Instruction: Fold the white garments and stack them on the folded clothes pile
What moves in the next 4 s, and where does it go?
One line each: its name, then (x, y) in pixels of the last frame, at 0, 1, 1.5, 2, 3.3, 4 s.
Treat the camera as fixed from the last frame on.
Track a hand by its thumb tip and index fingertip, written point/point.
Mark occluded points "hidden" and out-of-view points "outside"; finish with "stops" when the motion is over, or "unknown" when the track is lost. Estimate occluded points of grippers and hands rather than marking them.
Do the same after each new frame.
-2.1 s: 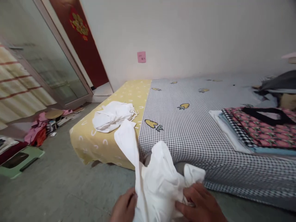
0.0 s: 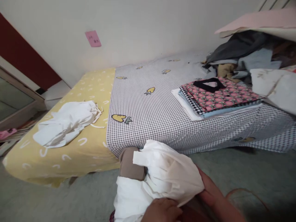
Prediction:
white long-sleeved shirt: (160, 179) (154, 178) (166, 178) (168, 176) (44, 44) (77, 123)
right hand: (188, 160)/(177, 165) (197, 165)/(195, 163) (199, 169)/(192, 167) (205, 162)/(202, 159) unknown

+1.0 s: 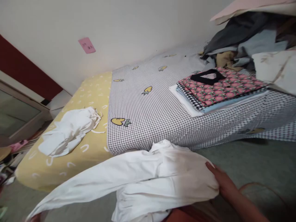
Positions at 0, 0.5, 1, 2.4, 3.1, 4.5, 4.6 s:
white long-sleeved shirt: (160, 179) (171, 179) (172, 177) (4, 68) hidden (134, 127) (135, 123)
right hand: (203, 163)/(201, 161) (204, 167)/(198, 165) (210, 160)/(207, 156) unknown

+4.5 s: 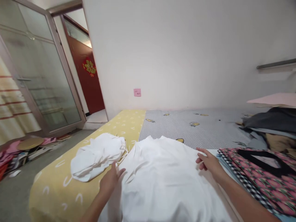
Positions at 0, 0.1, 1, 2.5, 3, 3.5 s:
white long-sleeved shirt: (164, 182) (165, 176) (162, 168) (173, 186) (171, 192) (169, 180)
left hand: (120, 169)/(116, 165) (122, 170)/(120, 170) (139, 138)/(139, 140) (131, 204)/(129, 212) (123, 219)/outside (131, 203)/(137, 189)
right hand: (197, 153)/(196, 148) (193, 149)/(194, 144) (179, 135)/(182, 134) outside unknown

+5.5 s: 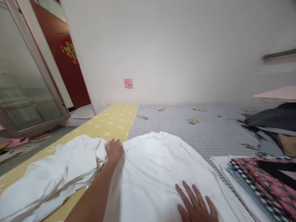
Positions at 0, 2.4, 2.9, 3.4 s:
white long-sleeved shirt: (160, 179) outside (167, 198) (164, 191)
left hand: (123, 145)/(121, 141) outside (45, 217)/(43, 205) (64, 157)/(66, 158)

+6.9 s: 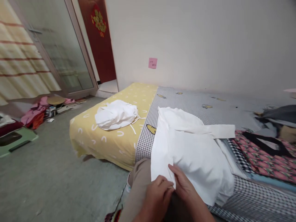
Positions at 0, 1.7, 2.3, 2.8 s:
white long-sleeved shirt: (190, 154) (179, 148) (182, 145) (179, 143)
left hand: (166, 185)/(171, 185) (152, 129)/(154, 121) (158, 130)/(160, 123) (157, 130)/(158, 124)
right hand: (167, 164)/(163, 160) (227, 125)/(229, 122) (246, 111)/(249, 114) (219, 90)/(222, 88)

